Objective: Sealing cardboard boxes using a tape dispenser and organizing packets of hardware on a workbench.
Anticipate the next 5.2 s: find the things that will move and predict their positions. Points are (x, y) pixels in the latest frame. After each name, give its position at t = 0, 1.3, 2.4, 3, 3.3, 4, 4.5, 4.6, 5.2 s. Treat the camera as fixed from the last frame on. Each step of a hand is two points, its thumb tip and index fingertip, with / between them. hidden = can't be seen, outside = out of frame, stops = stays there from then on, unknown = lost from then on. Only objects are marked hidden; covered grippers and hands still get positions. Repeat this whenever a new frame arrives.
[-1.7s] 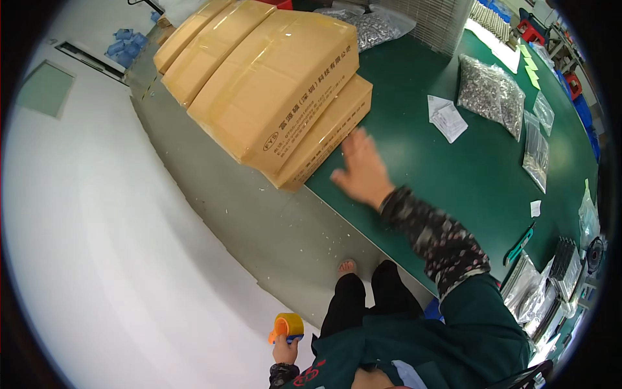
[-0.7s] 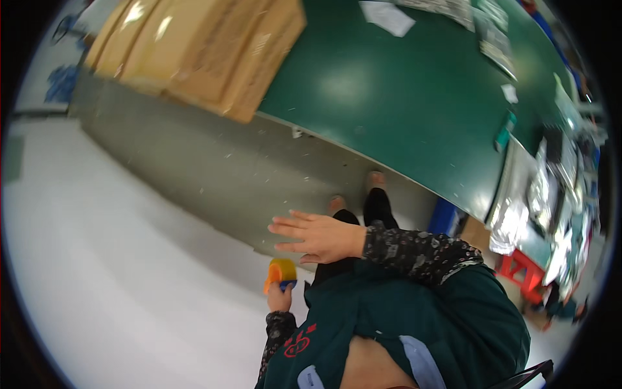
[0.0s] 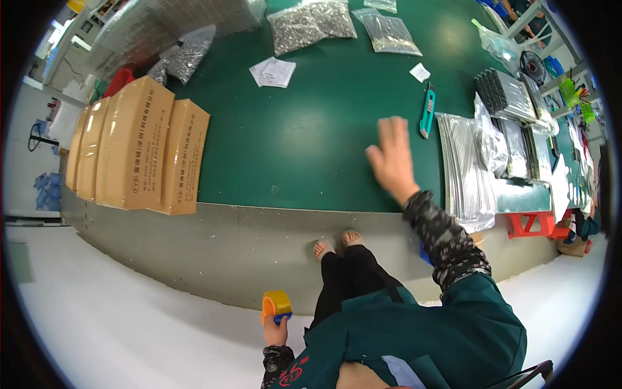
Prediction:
orange and blue tape dispenser: (276, 306) (287, 320) (110, 154) (102, 165) stops
brown cardboard box: (476, 238) (476, 238) (476, 238) (476, 238) (476, 238) (476, 238) (473, 233) (471, 235) (495, 238)
left hand: (284, 318)/(275, 315) (300, 326)/(287, 326) (113, 165)/(94, 153) (411, 251)/(431, 229) (421, 286)/(424, 260) (285, 282)/(282, 274) (260, 292)/(252, 287) (258, 286)/(248, 280) (324, 271)/(315, 265)
right hand: (369, 150)/(383, 123) (232, 182)/(222, 166) (436, 235)/(440, 230) (404, 293)/(394, 279) (442, 324)/(444, 323) (427, 316)/(429, 311) (439, 267)/(429, 276) (439, 267)/(428, 275) (466, 275)/(461, 273)

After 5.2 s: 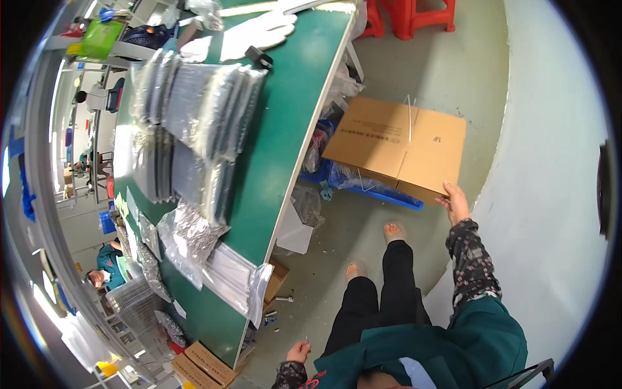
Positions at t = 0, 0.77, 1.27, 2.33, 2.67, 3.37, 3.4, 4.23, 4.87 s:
brown cardboard box: (397, 146) (263, 379) outside (205, 323) (193, 352) (191, 351) (190, 351) (183, 355) (183, 364)
left hand: (309, 345)/(307, 342) (197, 374)/(165, 355) outside (213, 387)/(214, 374) (214, 388)/(210, 386) (209, 353)/(189, 344) (208, 353)/(188, 345) (181, 355)/(165, 354) (215, 363)/(191, 353)
right hand: (448, 184)/(444, 184) (582, 241)/(565, 198) (162, 347)/(143, 325) (143, 308)/(134, 283) (169, 355)/(150, 330) (196, 340)/(175, 346) (196, 341)/(176, 345) (198, 351)/(194, 346) (163, 353)/(146, 345)

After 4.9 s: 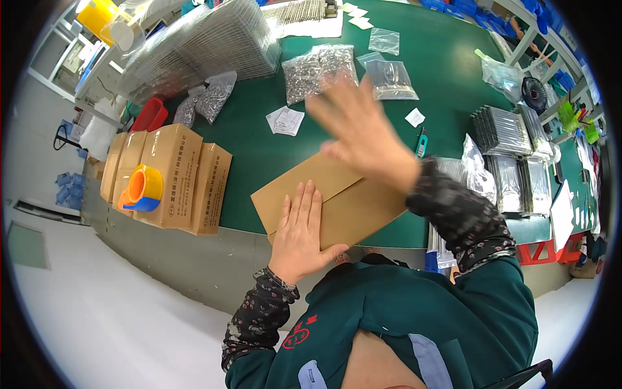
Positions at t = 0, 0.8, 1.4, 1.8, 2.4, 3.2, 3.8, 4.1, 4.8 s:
orange and blue tape dispenser: (142, 189) (142, 189) (142, 189) (142, 189) (142, 189) (143, 179) (162, 195) (290, 133) (356, 172)
brown cardboard box: (330, 202) (337, 201) (331, 194) (329, 196) (322, 197) (359, 168) (345, 208) (337, 193) (319, 193)
left hand: (345, 245)/(316, 193) (323, 174)/(310, 147) (310, 172)/(300, 150) (309, 175)/(298, 152) (308, 179)/(297, 156) (329, 166)/(315, 141) (337, 158)/(325, 135) (330, 164)/(323, 143) (307, 174)/(331, 194)
right hand: (323, 151)/(319, 106) (358, 170)/(355, 134) (514, 287)/(531, 260) (559, 319)/(558, 292) (422, 152)/(420, 144) (144, 214)/(126, 200) (177, 188)/(148, 190) (316, 157)/(262, 96) (389, 186)/(339, 160)

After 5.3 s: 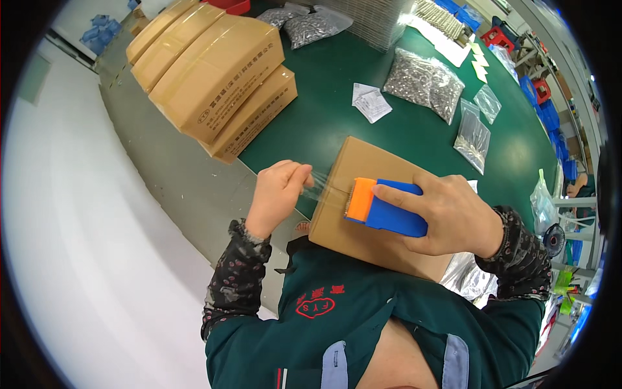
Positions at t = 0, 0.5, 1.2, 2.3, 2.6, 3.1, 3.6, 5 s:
orange and blue tape dispenser: (386, 205) (384, 202) (377, 198) (461, 248) (461, 219) (456, 269) (447, 289) (434, 281)
brown cardboard box: (384, 209) (385, 210) (388, 213) (383, 206) (383, 197) (437, 211) stops
left hand: (308, 168)/(308, 185) (325, 185)/(318, 190) (350, 172)/(339, 152) (319, 162)/(316, 153) (306, 172)/(293, 151) (466, 229)/(460, 229) (438, 134)/(430, 131) (438, 246)/(434, 245)
right hand: (408, 236)/(385, 194) (404, 230)/(381, 190) (394, 229)/(379, 186) (435, 253)/(434, 233) (458, 240)/(473, 210) (440, 293)/(477, 268) (431, 311)/(464, 285) (419, 305)/(454, 283)

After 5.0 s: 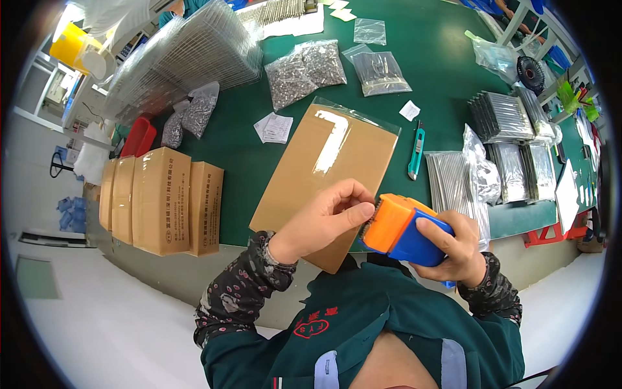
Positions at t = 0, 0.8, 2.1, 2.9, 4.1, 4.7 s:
orange and blue tape dispenser: (406, 230) (397, 207) (395, 303) (429, 150) (442, 117) (442, 117)
brown cardboard box: (328, 180) (327, 185) (322, 185) (322, 185) (317, 204) (317, 198)
left hand: (367, 204)/(372, 203) (283, 155)/(281, 149) (250, 211)/(246, 212) (231, 200)/(235, 193) (332, 134)/(334, 126) (315, 103)/(305, 101)
right hand: (414, 260)/(415, 223) (407, 231)/(399, 198) (400, 330)/(400, 293) (424, 178)/(427, 150) (376, 198)/(366, 187) (347, 129)/(325, 126)

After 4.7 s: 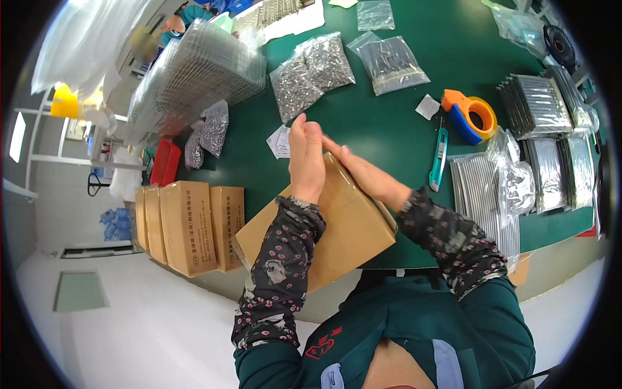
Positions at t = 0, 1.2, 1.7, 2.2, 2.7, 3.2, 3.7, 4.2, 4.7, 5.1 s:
brown cardboard box: (323, 224) (323, 227) (310, 227) (344, 204) (273, 249) (245, 229) (255, 224) stops
left hand: (307, 126)/(304, 118) (291, 277)/(306, 292) (246, 267)/(241, 248) (295, 261)/(313, 253) (240, 295)/(240, 276) (258, 287)/(244, 278) (307, 285)/(295, 276) (348, 249)/(342, 234) (358, 245)/(355, 230) (359, 249)/(360, 242)
right hand: (348, 148)/(329, 142) (260, 221)/(259, 215) (240, 191)/(247, 191) (316, 117)/(321, 108) (326, 182)/(322, 177) (304, 219)/(303, 196) (481, 205)/(485, 191) (542, 157)/(544, 151) (576, 186)/(582, 201) (583, 191)/(577, 198)

